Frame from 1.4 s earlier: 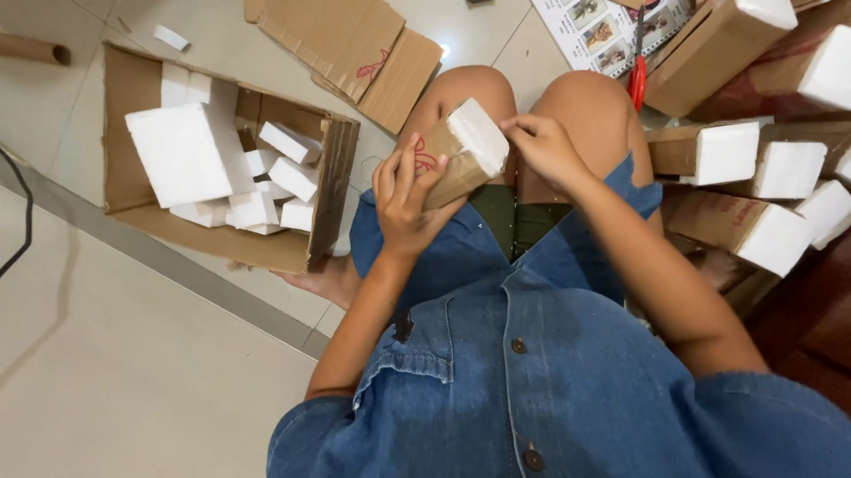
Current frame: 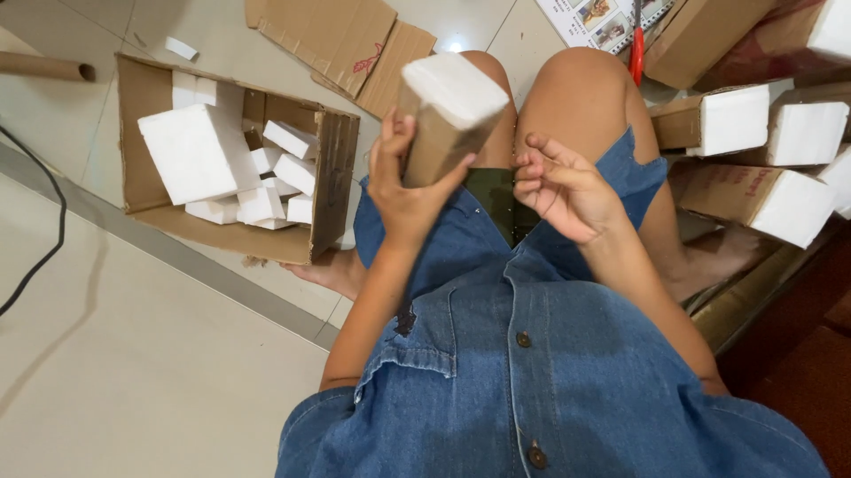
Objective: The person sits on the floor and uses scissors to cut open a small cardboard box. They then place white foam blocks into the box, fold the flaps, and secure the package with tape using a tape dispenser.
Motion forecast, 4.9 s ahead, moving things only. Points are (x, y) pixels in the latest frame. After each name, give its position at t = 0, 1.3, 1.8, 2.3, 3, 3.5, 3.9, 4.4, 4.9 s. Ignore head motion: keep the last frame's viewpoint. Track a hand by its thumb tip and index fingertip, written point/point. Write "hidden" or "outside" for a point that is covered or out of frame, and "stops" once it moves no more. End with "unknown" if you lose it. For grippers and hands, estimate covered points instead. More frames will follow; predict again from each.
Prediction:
foam-capped cardboard sleeve with red Aoka logo: (445, 119) (507, 93) (513, 28) outside (669, 79) (664, 131) (609, 115) (440, 53) (188, 11)
left hand: (473, 159)/(414, 127) (457, 103)/(453, 104) (459, 17)/(463, 36) outside (607, 115)/(595, 106) (598, 189)/(556, 197) (556, 141)/(523, 168) (297, 93)/(336, 76) (134, 99)/(111, 82)
right hand: (536, 166)/(529, 137) (578, 110)/(577, 73) (557, 12)/outside outside outside outside outside outside/(521, 8) (583, 97)/(587, 67)

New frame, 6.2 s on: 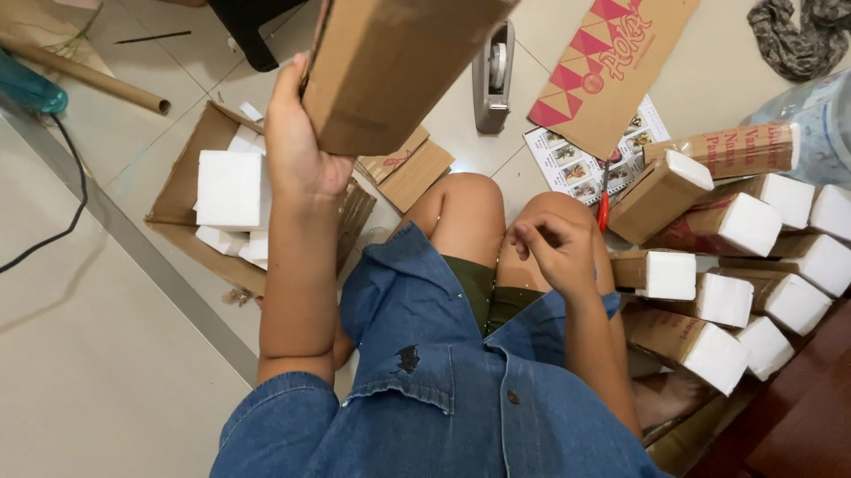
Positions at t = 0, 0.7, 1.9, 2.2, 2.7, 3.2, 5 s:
foam-capped cardboard sleeve with red Aoka logo: (392, 66) (509, 142) (478, 284) (486, 274) (506, 281) (525, 293) (498, 276)
left hand: (301, 56)/(323, 51) (492, 191)/(471, 190) (478, 321)/(476, 324) (471, 329)/(470, 331) (477, 290)/(471, 294) (428, 238)/(420, 207) (482, 319)/(468, 229)
right hand: (519, 223)/(514, 238) (529, 177)/(505, 202) (438, 229)/(438, 247) (433, 269)/(443, 275) (487, 275)/(487, 260) (537, 344)/(551, 282) unknown

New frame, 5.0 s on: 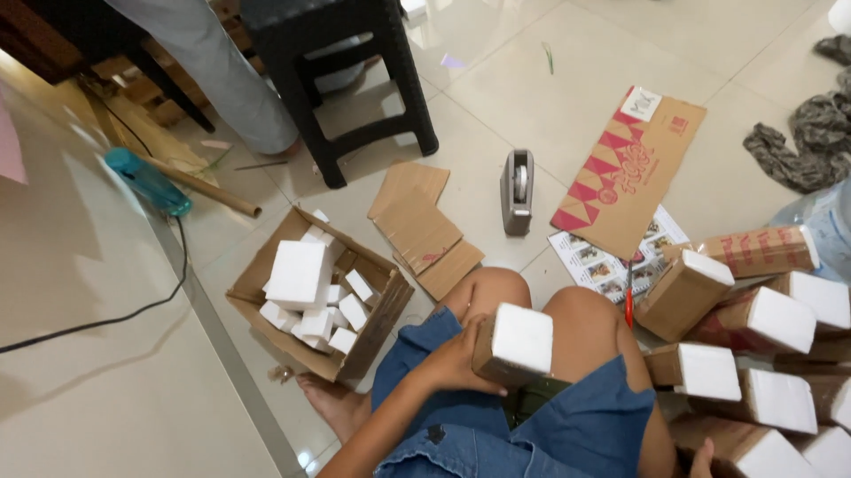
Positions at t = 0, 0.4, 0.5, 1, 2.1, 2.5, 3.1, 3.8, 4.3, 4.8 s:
foam-capped cardboard sleeve with red Aoka logo: (512, 345) (492, 319) (477, 295) (435, 206) (467, 142) (470, 141) (470, 141) hidden hidden hidden
foam-capped cardboard sleeve with small red lettering: hidden (760, 430) (748, 397) (487, 140) (460, 108) hidden hidden hidden hidden hidden
foam-capped brown cardboard sleeve: (694, 370) (694, 370) (694, 370) (694, 370) (670, 345) (666, 281) (469, 163) (476, 141) stops
foam-capped cardboard sleeve with open seam: (682, 293) (682, 293) (682, 293) (682, 293) (682, 293) (682, 293) (682, 293) (682, 293) (656, 231) (478, 184)
long cardboard sleeve printed Vanila Nanas Pandan: (751, 252) (751, 252) (751, 252) (751, 252) (751, 252) (751, 252) (751, 252) (751, 252) (649, 200) (448, 147)
left hand: (503, 396)/(491, 313) (497, 359)/(466, 289) (489, 329)/(461, 280) (463, 238)/(422, 237) (483, 168)/(444, 173) (487, 233)/(474, 213) (492, 241)/(466, 209) (491, 236)/(464, 209) (491, 236)/(464, 209) (489, 240)/(463, 221)

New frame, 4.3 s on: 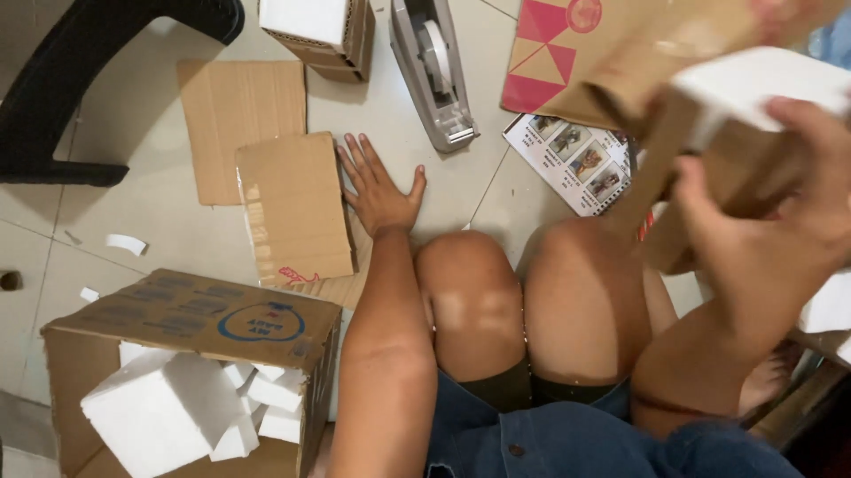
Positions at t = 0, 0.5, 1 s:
foam-capped cardboard sleeve with open seam: (731, 153) (370, 128) (319, 138)
long cardboard sleeve printed Vanila Nanas Pandan: (691, 46) (265, 57) (208, 95)
right hand: (687, 166)/(761, 115) (361, 179)/(363, 175) (336, 171)/(319, 166)

